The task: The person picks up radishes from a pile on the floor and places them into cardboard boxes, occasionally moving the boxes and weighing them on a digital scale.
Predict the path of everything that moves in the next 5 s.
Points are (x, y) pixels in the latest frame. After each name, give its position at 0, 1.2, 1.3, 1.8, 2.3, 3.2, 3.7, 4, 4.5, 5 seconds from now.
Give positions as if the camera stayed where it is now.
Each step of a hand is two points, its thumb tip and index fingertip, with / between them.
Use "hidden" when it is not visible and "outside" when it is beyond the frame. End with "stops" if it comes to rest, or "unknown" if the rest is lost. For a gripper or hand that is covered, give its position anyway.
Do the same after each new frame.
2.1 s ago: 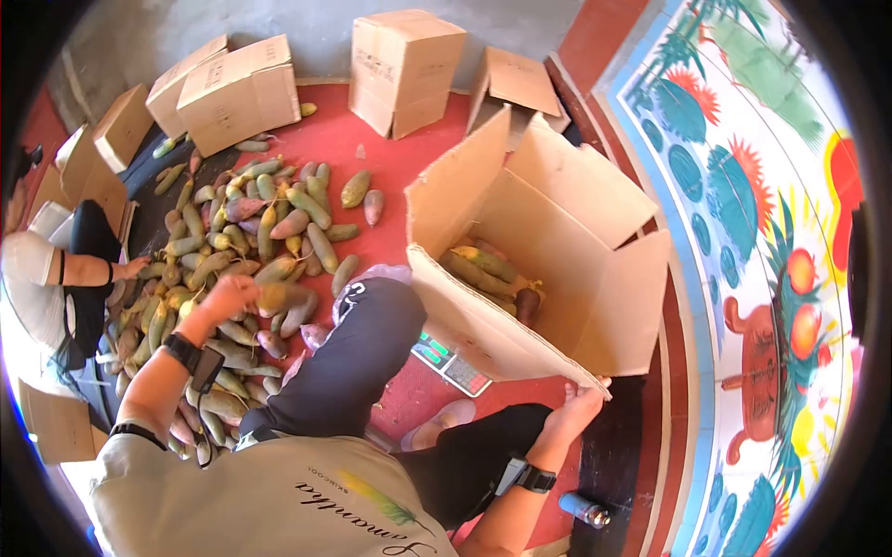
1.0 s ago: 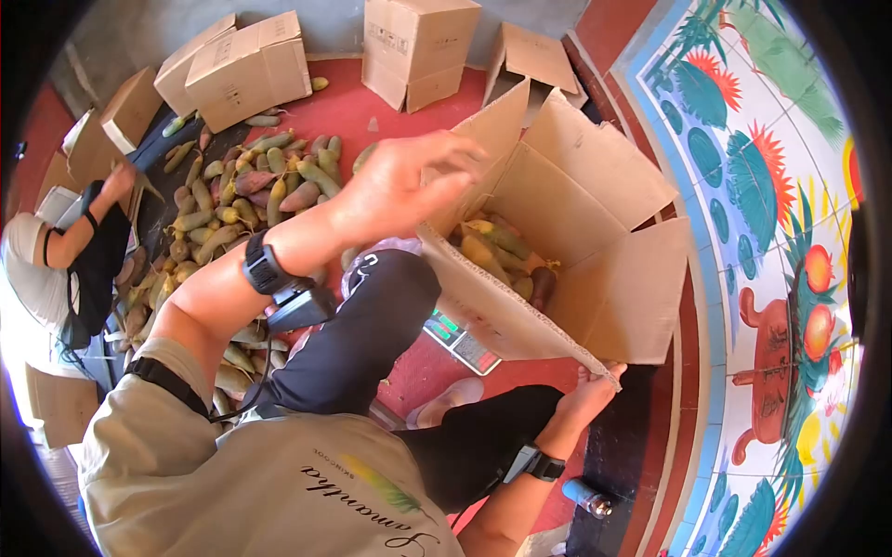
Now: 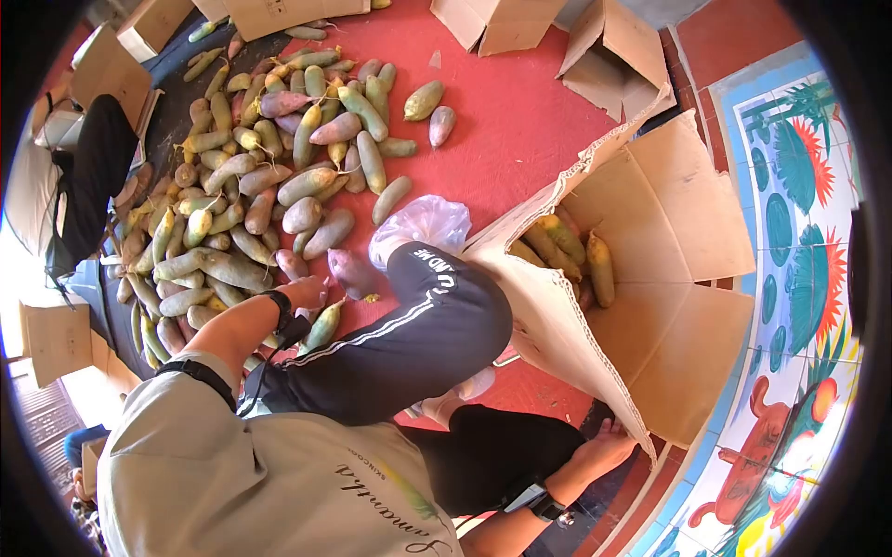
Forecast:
large open cardboard box: (606, 278) (614, 274) (615, 275) (628, 282) (635, 280) (626, 286) (614, 284) (613, 280) (607, 276) (605, 269)
pink-red radish: (316, 297) (322, 293) (321, 293) (329, 219) (517, 74) (570, 277) stops
left hand: (322, 300)/(323, 292) (295, 307)/(292, 301) (295, 310)/(290, 305) (314, 224)/(304, 236) (428, 95)/(419, 168) (364, 221)/(363, 232) (324, 294)/(325, 287) (294, 294)/(297, 276) (322, 314)/(325, 304) (336, 317)/(336, 304)

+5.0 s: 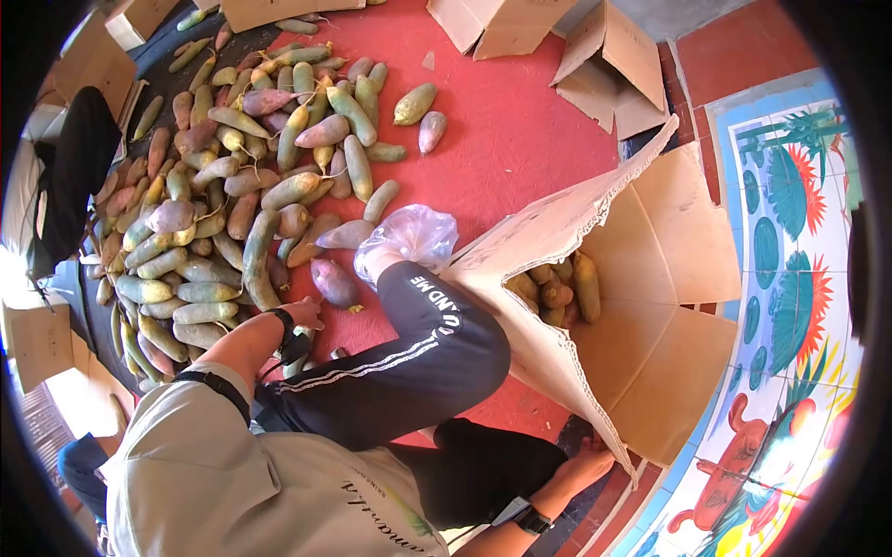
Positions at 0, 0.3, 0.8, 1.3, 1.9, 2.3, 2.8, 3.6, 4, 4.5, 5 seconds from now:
large open cardboard box: (596, 295) (597, 294) (602, 296) (604, 296) (605, 295) (604, 292) (606, 292) (615, 291) (611, 287) (603, 300) (614, 291)
brownish-purple radish: (346, 235) (346, 235) (346, 235) (346, 235) (346, 235) (346, 235) (346, 235) (339, 249) (360, 183) (406, 143) (305, 166)
left hand: (320, 328)/(319, 314) (312, 309)/(310, 304) (298, 303)/(297, 305) (233, 182)/(233, 174) (318, 256)/(314, 241) (325, 260)/(320, 252) (332, 274)/(317, 258) (332, 241)/(330, 248) (318, 173)/(317, 187) (310, 110)/(320, 119) (273, 136)/(283, 121)

